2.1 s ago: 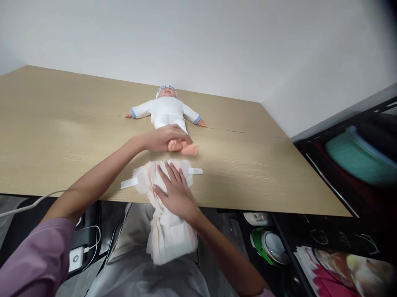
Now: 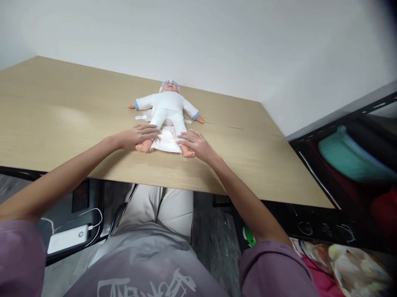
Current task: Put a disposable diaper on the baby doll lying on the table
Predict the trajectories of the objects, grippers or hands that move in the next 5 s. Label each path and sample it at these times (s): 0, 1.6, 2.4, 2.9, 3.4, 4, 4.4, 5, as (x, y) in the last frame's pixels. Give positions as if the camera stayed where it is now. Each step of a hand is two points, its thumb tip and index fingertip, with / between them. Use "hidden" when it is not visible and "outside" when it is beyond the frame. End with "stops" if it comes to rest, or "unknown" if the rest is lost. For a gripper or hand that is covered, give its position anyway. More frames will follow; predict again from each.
white disposable diaper: (166, 139) (168, 119) (167, 132) (166, 129) (166, 130) (165, 127) (166, 126) (161, 129)
left hand: (142, 145)/(159, 139) (164, 100)/(158, 110) (184, 119)/(182, 116) (183, 130)/(182, 117) (182, 129)/(182, 117) (157, 113)/(154, 112) (147, 114)/(144, 115) (142, 119)/(135, 125)
right hand: (187, 146)/(177, 144) (177, 105)/(177, 115) (188, 131)/(192, 133) (193, 125)/(195, 134) (179, 118)/(181, 120) (179, 128)/(176, 116) (179, 127)/(177, 115) (157, 115)/(156, 112)

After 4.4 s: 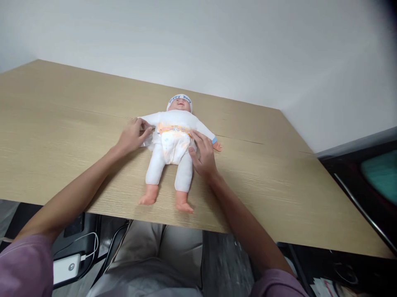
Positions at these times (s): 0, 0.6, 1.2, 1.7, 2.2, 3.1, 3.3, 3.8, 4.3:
left hand: (151, 129)/(147, 128) (145, 134)/(137, 140) (165, 123)/(162, 125) (167, 124)/(160, 129) (169, 163)/(166, 163) (170, 157)/(165, 156) (169, 157)/(162, 159) (168, 157)/(157, 147) (170, 152)/(168, 152)
right hand: (190, 147)/(188, 132) (163, 131)/(162, 126) (168, 127)/(167, 109) (172, 126)/(171, 109) (174, 169)/(175, 169) (174, 161)/(176, 160) (173, 162)/(177, 161) (181, 158)/(187, 157) (180, 157)/(183, 163)

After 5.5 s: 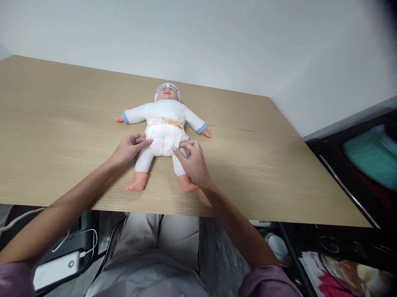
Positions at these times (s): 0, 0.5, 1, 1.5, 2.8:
baby doll in white outfit: (165, 124) (166, 126) (179, 149) outside outside
white disposable diaper: (165, 137) (166, 137) (184, 162) outside (189, 292)
left hand: (155, 140)/(152, 139) (144, 123)/(140, 110) (151, 143)/(138, 134) outside/(129, 290) (190, 296)/(189, 285)
right hand: (173, 148)/(176, 148) (190, 126)/(196, 113) (194, 127)/(192, 119) (199, 257)/(182, 241) (195, 243)/(192, 240)

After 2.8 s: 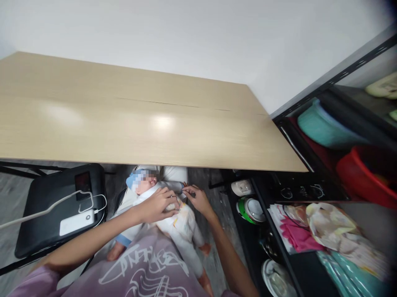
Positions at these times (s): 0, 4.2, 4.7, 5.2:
baby doll in white outfit: (166, 214) (153, 214) stops
white disposable diaper: (180, 223) (177, 195) hidden hidden
left hand: (178, 213)/(178, 209) (181, 238)/(177, 220) (179, 239)/(176, 223) (181, 244)/(178, 225)
right hand: (183, 191)/(182, 192) (173, 177)/(172, 178) unknown

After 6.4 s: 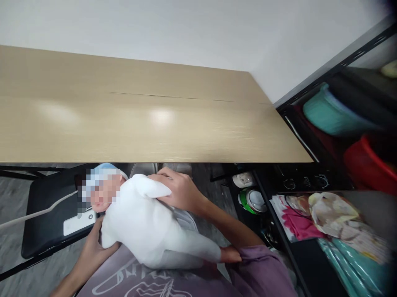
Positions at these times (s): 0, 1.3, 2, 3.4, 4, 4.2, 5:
baby doll in white outfit: (150, 224) (158, 130) (155, 102) (152, 88) stops
white disposable diaper: (180, 172) (180, 172) (180, 172) (180, 172) (178, 189) (178, 188) (157, 173)
left hand: (121, 234)/(113, 217) (135, 119)/(124, 118) (136, 91)/(126, 91) (125, 97)/(118, 88) unknown
right hand: (155, 191)/(149, 179) (180, 121)/(184, 118) (173, 93)/(178, 90) (177, 115)/(181, 102) (187, 183)/(188, 184) (185, 183)/(186, 183) (163, 172)/(169, 161)

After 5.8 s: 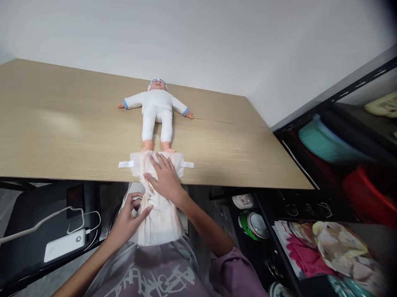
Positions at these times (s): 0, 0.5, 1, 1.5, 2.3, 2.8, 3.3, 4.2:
baby doll in white outfit: (158, 108) (158, 108) (158, 108) (158, 107) (160, 94) (156, 101) (156, 107) (155, 109)
white disposable diaper: (158, 196) (155, 182) (157, 180) (158, 189) (156, 156) (154, 138) stops
left hand: (151, 206)/(143, 198) (142, 144)/(144, 142) (151, 144)/(170, 144) (169, 125)/(176, 121) (172, 100)/(174, 91) (168, 115)/(171, 105) (148, 135)/(152, 130) (147, 150)/(146, 142)

